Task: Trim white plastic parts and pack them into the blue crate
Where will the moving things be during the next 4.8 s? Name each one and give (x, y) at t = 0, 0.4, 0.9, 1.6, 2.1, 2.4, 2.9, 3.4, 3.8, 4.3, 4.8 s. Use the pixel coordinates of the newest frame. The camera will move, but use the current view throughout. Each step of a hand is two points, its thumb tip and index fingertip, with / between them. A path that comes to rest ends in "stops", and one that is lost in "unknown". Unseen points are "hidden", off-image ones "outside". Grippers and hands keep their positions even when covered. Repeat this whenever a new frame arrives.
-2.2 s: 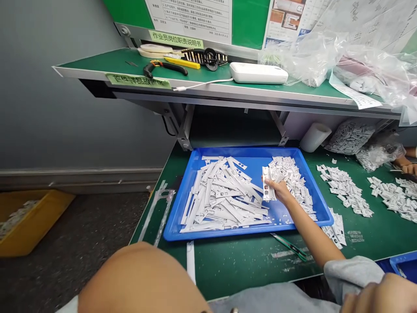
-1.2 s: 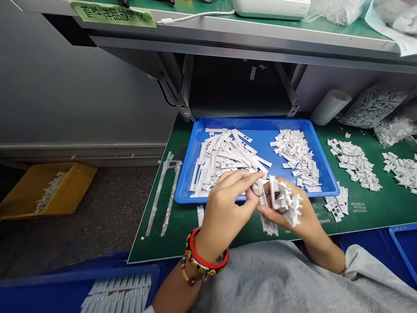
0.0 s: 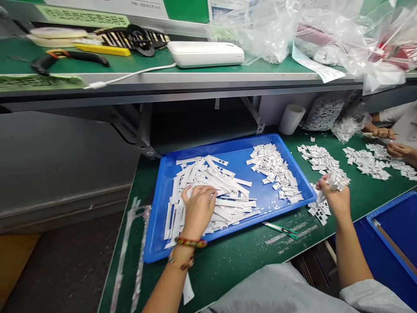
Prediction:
bundle of white plastic strips: (334, 182) (252, 168) (233, 178) (237, 177) (247, 165) (245, 165) (247, 170) (249, 164) (249, 164) (248, 164) (262, 185)
white plastic strip with holes: hidden (227, 170) (215, 167) (226, 175) hidden hidden hidden hidden hidden hidden hidden
white plastic strip with holes: hidden hidden hidden hidden (208, 160) (207, 158) (237, 172) hidden hidden hidden hidden
white plastic strip with holes: hidden hidden hidden (220, 161) (220, 161) (220, 161) (220, 161) (220, 162) (223, 159) (225, 157) (228, 185)
left hand: (216, 193)/(221, 196) (232, 185)/(238, 186) (212, 173)/(211, 173) (231, 179)/(229, 177) (213, 161)/(211, 164) (214, 159)/(210, 164) (239, 167)/(239, 176) (225, 163)/(219, 161) (234, 156)/(234, 160) (226, 158)/(226, 159) (227, 183)/(227, 179)
right hand: (318, 180)/(321, 180) (246, 173)/(249, 172) (234, 186)/(237, 176) (231, 184)/(235, 179) (240, 170)/(245, 167) (240, 170)/(244, 166) (239, 171)/(242, 167) (240, 163)/(246, 162) (239, 165)/(243, 162) (239, 165)/(243, 161) (246, 187)/(251, 181)

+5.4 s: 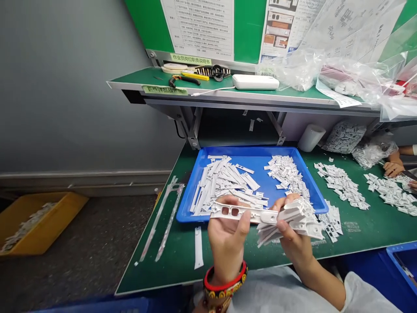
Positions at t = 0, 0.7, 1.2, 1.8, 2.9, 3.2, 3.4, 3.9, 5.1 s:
bundle of white plastic strips: (293, 220) (290, 231) (373, 228) (354, 221) (292, 211) (275, 229) (266, 240) (285, 217) (307, 216)
white plastic strip with holes: (240, 212) (234, 220) (348, 206) hidden hidden hidden hidden hidden hidden
white plastic strip with holes: hidden hidden hidden hidden (252, 177) (255, 182) (256, 181) (256, 180) (297, 190)
left hand: (249, 209)/(236, 203) (265, 216)/(247, 216) (249, 198)/(246, 191) (250, 183)/(253, 185) (260, 204)/(266, 204) (248, 183)/(253, 186) (251, 183)/(255, 187) (259, 178)/(256, 182) (282, 178)/(285, 178)
right hand: (276, 220)/(282, 208) (266, 239)/(283, 220) (354, 216)/(367, 225) (339, 215)/(352, 218) (277, 210)/(285, 205) unknown

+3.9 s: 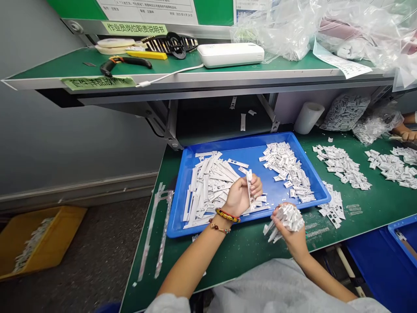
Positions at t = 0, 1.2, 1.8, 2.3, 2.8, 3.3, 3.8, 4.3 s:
bundle of white plastic strips: (287, 219) (310, 216) (348, 212) (351, 210) (292, 194) (288, 203) (298, 197) (248, 192)
white plastic strip with holes: (250, 187) (298, 192) hidden hidden hidden hidden hidden hidden
white plastic strip with holes: hidden (261, 141) (261, 141) (248, 152) (270, 172) hidden hidden hidden
left hand: (253, 181)/(251, 186) (281, 178)/(283, 177) (237, 159)/(240, 163) (255, 152)/(251, 151) (264, 166)/(264, 155) (274, 196)/(285, 183) (257, 205)/(260, 206) (230, 199)/(236, 195)
right hand: (273, 219)/(279, 211) (301, 208)/(307, 204) (337, 207)/(344, 208) (336, 202)/(344, 202) (279, 190)/(281, 184) (275, 204)/(280, 194) (283, 195)/(291, 189) (243, 197)/(246, 188)

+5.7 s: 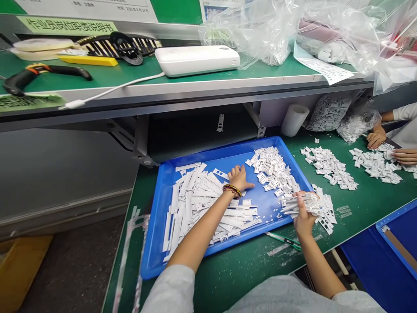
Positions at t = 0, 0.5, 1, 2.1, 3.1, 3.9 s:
bundle of white plastic strips: hidden hidden (292, 220) (243, 275) (254, 289) (247, 272)
green utility knife: (284, 240) (284, 240) (284, 240) (284, 240) (284, 240) (266, 255)
left hand: (257, 185)/(247, 166) (272, 184)/(261, 167) (238, 203)/(241, 206) (262, 271)/(252, 248) (262, 273)/(259, 261) (249, 271)/(250, 260)

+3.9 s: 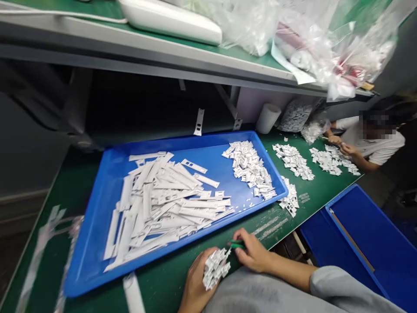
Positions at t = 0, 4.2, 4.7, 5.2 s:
bundle of white plastic strips: (216, 267) hidden hidden (183, 296)
green utility knife: (237, 245) hidden hidden (225, 259)

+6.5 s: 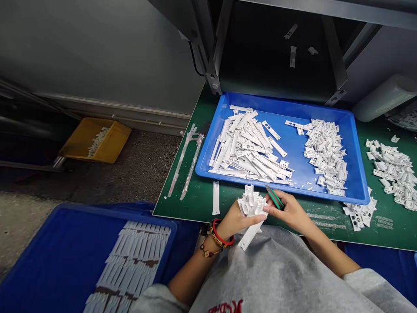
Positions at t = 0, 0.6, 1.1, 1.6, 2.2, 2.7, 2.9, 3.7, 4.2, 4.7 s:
bundle of white plastic strips: (251, 209) (234, 201) (241, 205) (242, 210) (245, 214) (248, 212) (250, 210) stops
green utility knife: (275, 199) (280, 203) (271, 205) (277, 211) (278, 213) (291, 198) (281, 210) (274, 212) (276, 202) (279, 209)
left hand: (267, 218)/(265, 209) (249, 204)/(245, 190) (257, 212)/(256, 205) (258, 211)/(256, 205) (259, 216)/(258, 210) (260, 216)/(258, 209) (263, 215)/(262, 212) (262, 215)/(263, 215) (265, 218)/(267, 216) (266, 221)/(266, 217)
right hand: (265, 206)/(266, 203) (268, 208)/(274, 205) (262, 212)/(264, 211) (278, 217)/(269, 208) (281, 217)/(272, 206) (288, 206)/(282, 198) (287, 210)/(274, 211) (272, 212)/(273, 218) (281, 209)/(272, 196) (281, 213)/(273, 201)

